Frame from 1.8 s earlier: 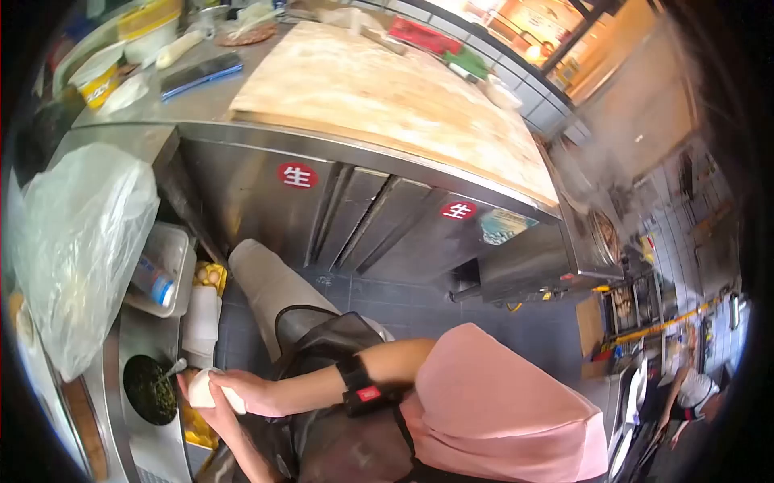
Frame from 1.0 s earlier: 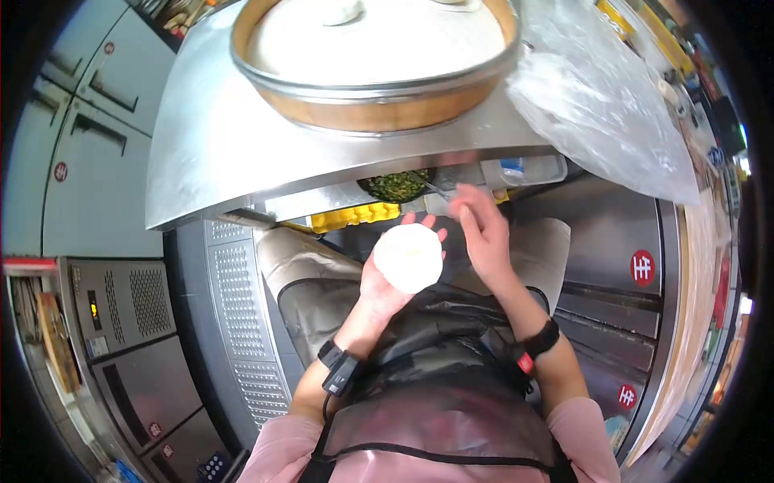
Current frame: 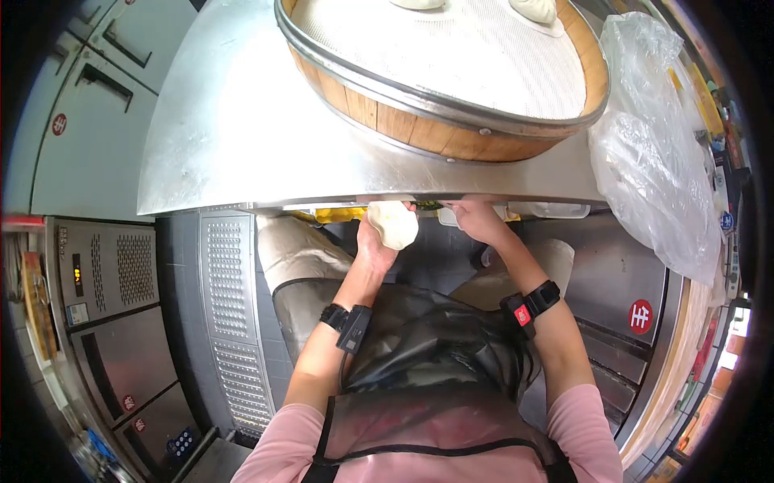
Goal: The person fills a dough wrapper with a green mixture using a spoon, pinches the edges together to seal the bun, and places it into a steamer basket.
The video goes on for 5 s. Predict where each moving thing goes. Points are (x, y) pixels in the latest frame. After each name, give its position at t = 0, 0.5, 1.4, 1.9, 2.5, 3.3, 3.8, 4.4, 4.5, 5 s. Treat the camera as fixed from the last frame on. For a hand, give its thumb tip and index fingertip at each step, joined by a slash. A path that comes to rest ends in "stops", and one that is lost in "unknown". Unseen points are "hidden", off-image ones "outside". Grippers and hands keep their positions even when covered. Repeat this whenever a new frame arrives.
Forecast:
white dough wrapper / bun: (393, 223) (382, 220) (409, 207) (406, 210) (409, 207) (410, 209) (414, 214) (415, 222) stops
metal spoon: (443, 204) (441, 206) (437, 210) (436, 217) (428, 220) (443, 220) (450, 222) (450, 225) (447, 225) (448, 237)
left hand: (374, 203)/(396, 198) (359, 199)/(377, 187) (380, 173)/(404, 156) (380, 175)/(403, 160) (386, 179)/(403, 160) (386, 177)/(404, 161) (383, 185)/(409, 172) (384, 192)/(417, 178) (387, 194)/(417, 180) (389, 198)/(418, 185)
right hand: (456, 202)/(444, 199) (463, 205)/(475, 219) (469, 239)/(452, 216) (473, 250)/(454, 228) (446, 263)/(439, 233) (454, 261)/(452, 233) (480, 260)/(466, 234) (488, 261)/(469, 238) (488, 263)/(469, 239) (487, 273)/(472, 251)

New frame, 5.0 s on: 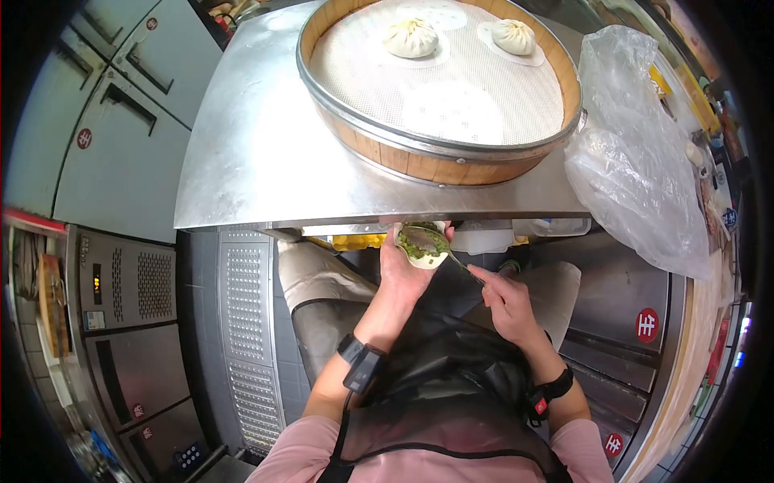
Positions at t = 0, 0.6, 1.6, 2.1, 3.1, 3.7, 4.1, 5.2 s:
white dough wrapper / bun: (423, 245) (419, 246) (394, 251) (393, 250) (403, 243) (402, 244) (403, 244) (394, 236)
metal spoon: (451, 256) (444, 261) hidden hidden (428, 251) (423, 265) (420, 261) (445, 247)
left hand: (399, 223)/(424, 211) (393, 225)/(416, 213) (373, 234)/(395, 222) (374, 232)/(392, 221) (376, 224)/(394, 211) (376, 225)/(401, 213) (376, 226)/(394, 210) (362, 205)/(377, 192)
right hand: (488, 289)/(473, 268) (475, 294)/(463, 273) (461, 226)/(460, 222) (456, 236)/(456, 239) (455, 287)/(443, 266) (453, 298)/(442, 279) (443, 300)/(434, 277) (482, 284)/(468, 263)

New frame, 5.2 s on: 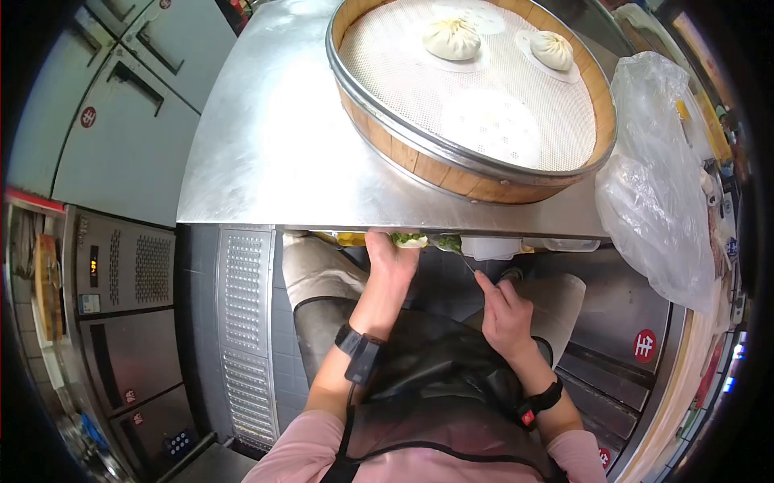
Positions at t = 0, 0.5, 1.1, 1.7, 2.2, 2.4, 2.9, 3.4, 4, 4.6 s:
white dough wrapper / bun: (408, 240) (409, 240) (411, 239) (438, 267) (446, 332) (449, 339) (456, 342) (462, 342) (470, 350) (474, 358)
metal spoon: (462, 257) (457, 247) (468, 244) (477, 242) stops
left hand: (377, 206)/(394, 193) (377, 196)/(396, 181) (381, 203)/(401, 186) (414, 244)/(441, 230) (432, 294)/(467, 303) (458, 325)/(468, 318) (469, 336)/(473, 327) (475, 338)/(477, 332) (482, 339)/(487, 339) (484, 347)/(495, 345)
right hand: (495, 296)/(483, 275) (487, 285)/(474, 262) (465, 241)/(467, 235) (462, 289)/(468, 286) (471, 320)/(475, 314) (473, 341)/(477, 339) (480, 341)/(486, 338) (484, 347)/(490, 344) (493, 346)/(500, 343) (496, 351)/(499, 345)

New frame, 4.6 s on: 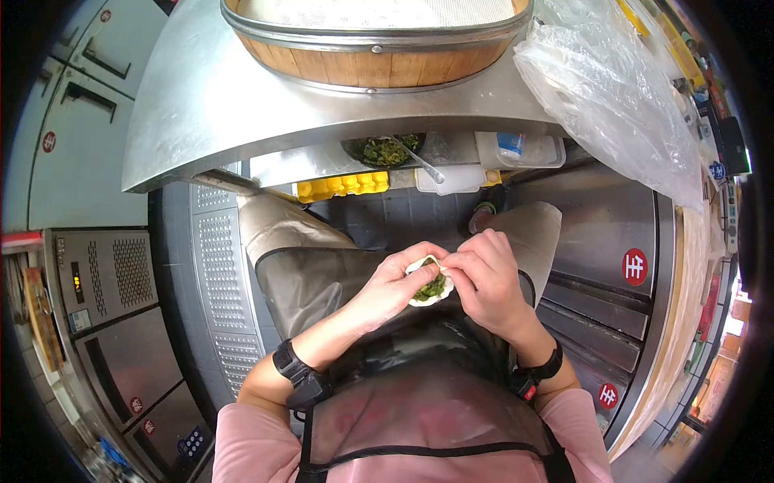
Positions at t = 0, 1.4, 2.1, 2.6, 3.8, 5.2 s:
white dough wrapper / bun: (429, 281) (414, 278) (417, 281) (421, 284) (420, 277) (421, 259)
left hand: (438, 268)/(452, 265) (421, 262)/(432, 255) (430, 272)/(442, 262) (430, 276)/(444, 259) (429, 270)/(440, 262) (430, 267)/(437, 235)
right hand: (453, 271)/(453, 262) (439, 279)/(446, 273) (444, 280)/(447, 271) (450, 281)/(456, 277) (443, 278)/(445, 267) (440, 276)/(448, 274)

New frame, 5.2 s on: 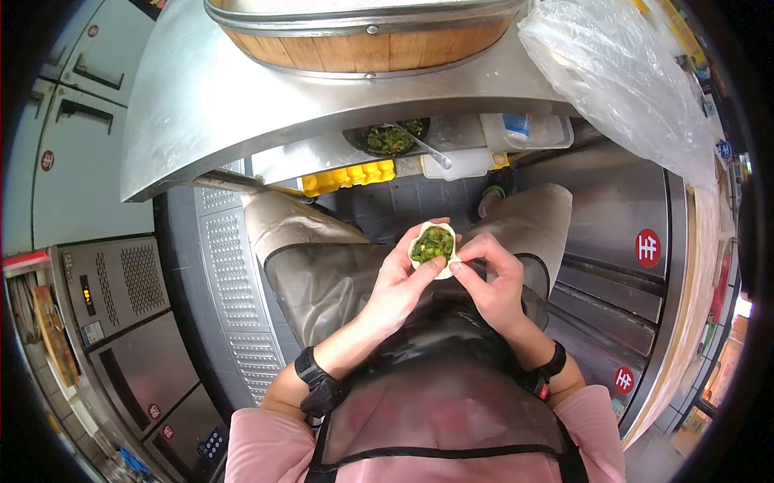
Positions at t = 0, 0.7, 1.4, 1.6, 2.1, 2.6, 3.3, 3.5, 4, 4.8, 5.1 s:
white dough wrapper / bun: (433, 249) (429, 236) (401, 159) (400, 162) (406, 163) (418, 182) (439, 214) (440, 217) (448, 230) (443, 219) (444, 219)
left hand: (443, 258)/(448, 223) (429, 235)/(442, 209) (392, 138)/(407, 142) (394, 143)/(409, 144) (405, 152)/(415, 148) (431, 177)/(435, 162) (448, 209)/(462, 195) (446, 211)/(463, 198) (455, 224)/(475, 211) (447, 206)/(460, 181) (454, 212)/(463, 191)
right hand: (453, 266)/(461, 264) (444, 253)/(451, 250) (413, 164)/(417, 163) (412, 166)/(416, 165) (421, 170)/(425, 165) (442, 196)/(448, 193) (464, 219)/(469, 211) (464, 225)/(466, 216) (468, 231)/(471, 226) (461, 233)/(466, 230) (464, 230)/(469, 224)

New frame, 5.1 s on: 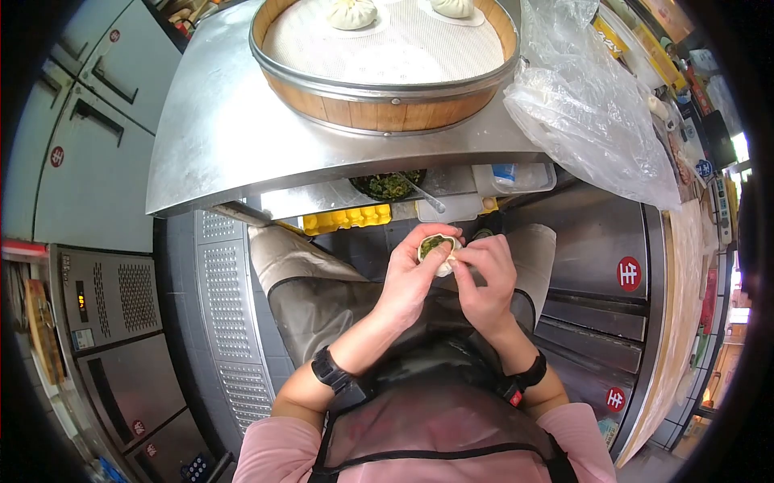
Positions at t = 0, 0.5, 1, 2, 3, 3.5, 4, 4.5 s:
left hand: (448, 248)/(455, 230) (446, 254)/(457, 240) (446, 249)/(459, 231) (448, 259)/(464, 245) (451, 249)/(465, 236) (442, 245)/(461, 234) (447, 247)/(460, 236) (447, 259)/(463, 242)

